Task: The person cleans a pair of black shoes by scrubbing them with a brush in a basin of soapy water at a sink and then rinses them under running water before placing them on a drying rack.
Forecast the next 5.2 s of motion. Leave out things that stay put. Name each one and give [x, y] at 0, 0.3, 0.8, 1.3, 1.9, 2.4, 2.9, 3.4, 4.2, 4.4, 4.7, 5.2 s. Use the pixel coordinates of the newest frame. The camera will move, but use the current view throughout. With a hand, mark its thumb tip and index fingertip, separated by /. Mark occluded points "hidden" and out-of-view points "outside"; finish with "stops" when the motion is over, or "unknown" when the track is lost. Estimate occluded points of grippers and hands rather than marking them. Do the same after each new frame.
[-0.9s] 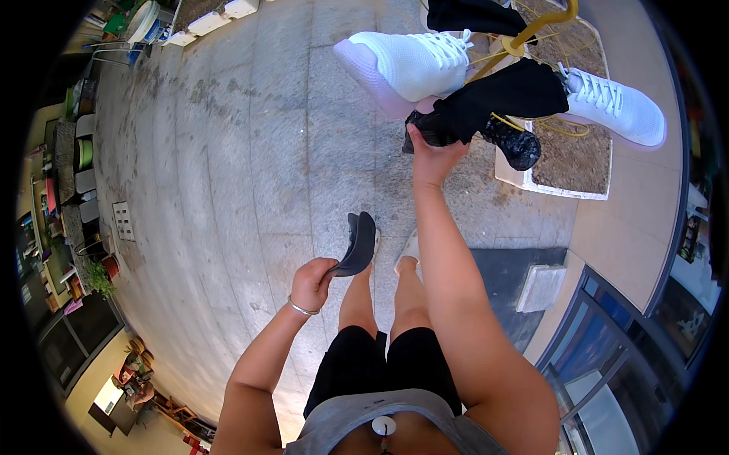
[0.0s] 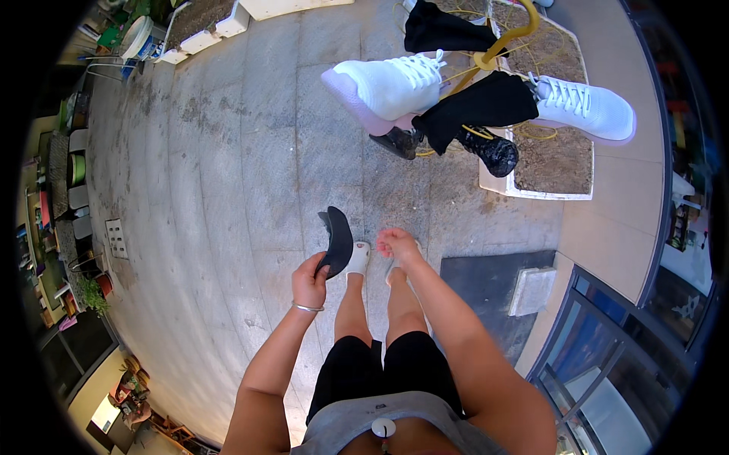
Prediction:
dark gray insole: [328, 237] [336, 226] [346, 211] [300, 146] [248, 58] [358, 53] [397, 45] [446, 99] [438, 72] stops
dark gray insole: [339, 242] [353, 234] [333, 207] [261, 137] [228, 41] [276, 16] [267, 23] [278, 28] [297, 25] [322, 15] [374, 25] [407, 88]
left hand: [326, 267]/[325, 253] [333, 264]/[338, 243] [334, 251]/[330, 229] [196, 218]/[197, 213] [228, 57]/[229, 64] [272, 25]/[275, 28] [266, 35]/[267, 39] [272, 42]/[272, 49] [288, 42]/[290, 48] [308, 36]/[315, 41] [353, 52]/[367, 54] [326, 99]/[329, 100]
right hand: [382, 234]/[380, 234] [371, 257]/[361, 261] [337, 219]/[333, 215] [283, 139]/[290, 137] [239, 60]/[239, 71] [335, 53]/[355, 54] [388, 38]/[413, 46] [431, 99]/[444, 111] [412, 71]/[424, 69] [375, 65]/[381, 70] [333, 79]/[342, 78] [382, 130]/[379, 133]

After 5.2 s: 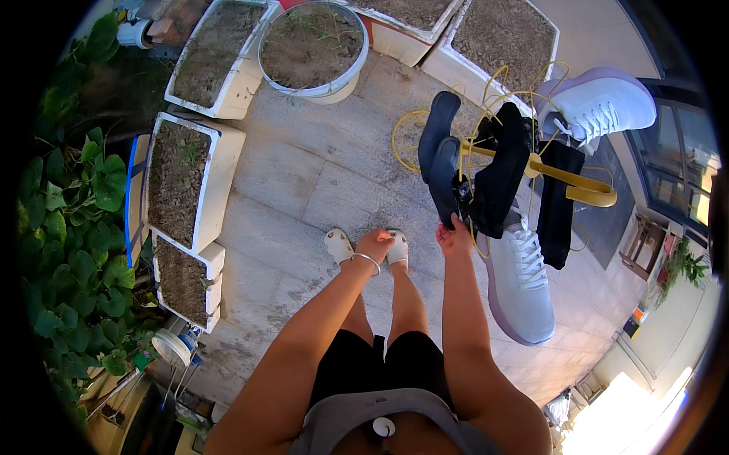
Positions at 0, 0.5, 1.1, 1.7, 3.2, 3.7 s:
left hand: [391, 240]/[389, 234] [324, 276]/[325, 276] [314, 291]/[312, 293] [306, 320]/[303, 325] [381, 431]/[383, 430] [367, 437]/[370, 435]
right hand: [454, 214]/[454, 218] [466, 213]/[451, 213] [404, 257]/[399, 259] [412, 273]/[409, 273] [332, 343]/[337, 339] [281, 327]/[290, 328]

